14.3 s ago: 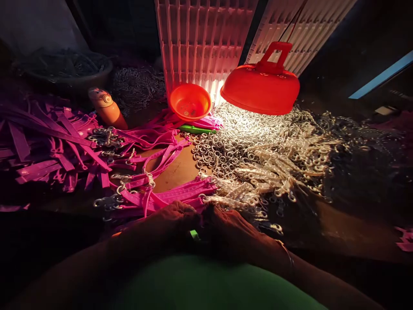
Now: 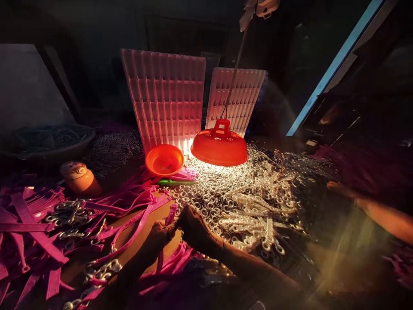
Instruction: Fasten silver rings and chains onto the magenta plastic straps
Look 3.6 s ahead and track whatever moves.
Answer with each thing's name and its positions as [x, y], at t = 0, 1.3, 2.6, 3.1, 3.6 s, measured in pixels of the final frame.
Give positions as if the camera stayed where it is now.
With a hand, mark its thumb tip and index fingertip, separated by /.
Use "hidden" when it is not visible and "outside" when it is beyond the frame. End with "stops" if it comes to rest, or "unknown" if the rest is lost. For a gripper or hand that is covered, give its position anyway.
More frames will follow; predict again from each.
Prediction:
magenta plastic strap: hidden [168, 223] [169, 241] [159, 240] [187, 278]
silver ring with chain: hidden [188, 204] [181, 212] [177, 214] [196, 302]
left hand: [177, 228]/[169, 233] [174, 209]/[171, 215] [176, 226]/[172, 228] [182, 214]/[177, 223] [193, 286]/outside
right hand: [183, 229]/[183, 222] [190, 196]/[189, 205] [183, 213]/[186, 213] [178, 218]/[178, 214] outside/[185, 297]

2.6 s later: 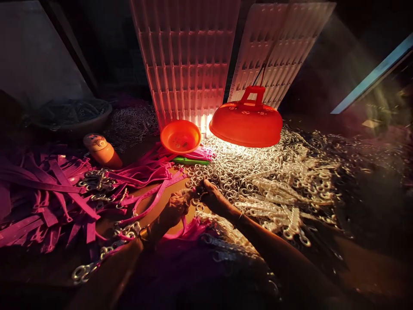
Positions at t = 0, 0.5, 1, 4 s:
magenta plastic strap: [184, 215] [175, 216] [203, 254] hidden
silver ring with chain: [197, 191] [194, 193] [211, 278] hidden
left hand: [191, 203]/[187, 204] [199, 193]/[193, 201] [209, 264]/[206, 284] [171, 191]/[170, 197]
right hand: [198, 192]/[202, 192] [194, 197]/[193, 193] [215, 300]/[200, 270] [246, 186]/[242, 183]

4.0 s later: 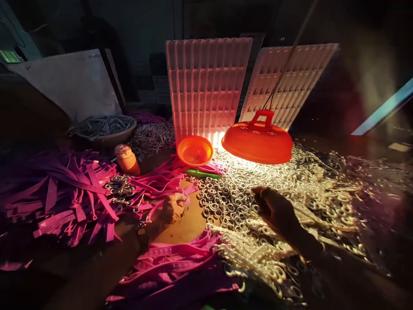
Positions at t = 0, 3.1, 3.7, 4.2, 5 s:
magenta plastic strap: [187, 195] [197, 205] [194, 202] hidden hidden
silver ring with chain: hidden hidden hidden [213, 189] [205, 207]
left hand: [185, 199]/[184, 205] [202, 213]/[200, 213] [197, 209]/[194, 217] unknown
right hand: [258, 200]/[254, 196] [206, 204]/[205, 212] [202, 209]/[202, 212] [212, 186]/[214, 187] [206, 198]/[207, 199]

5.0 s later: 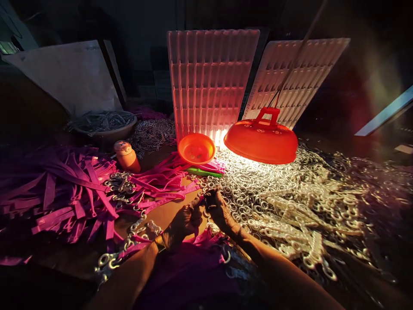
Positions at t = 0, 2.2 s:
magenta plastic strap: [199, 211] [211, 261]
left hand: [201, 200]/[194, 206] [219, 269]/[215, 287]
right hand: [208, 198]/[208, 199] [211, 293]/[208, 276]

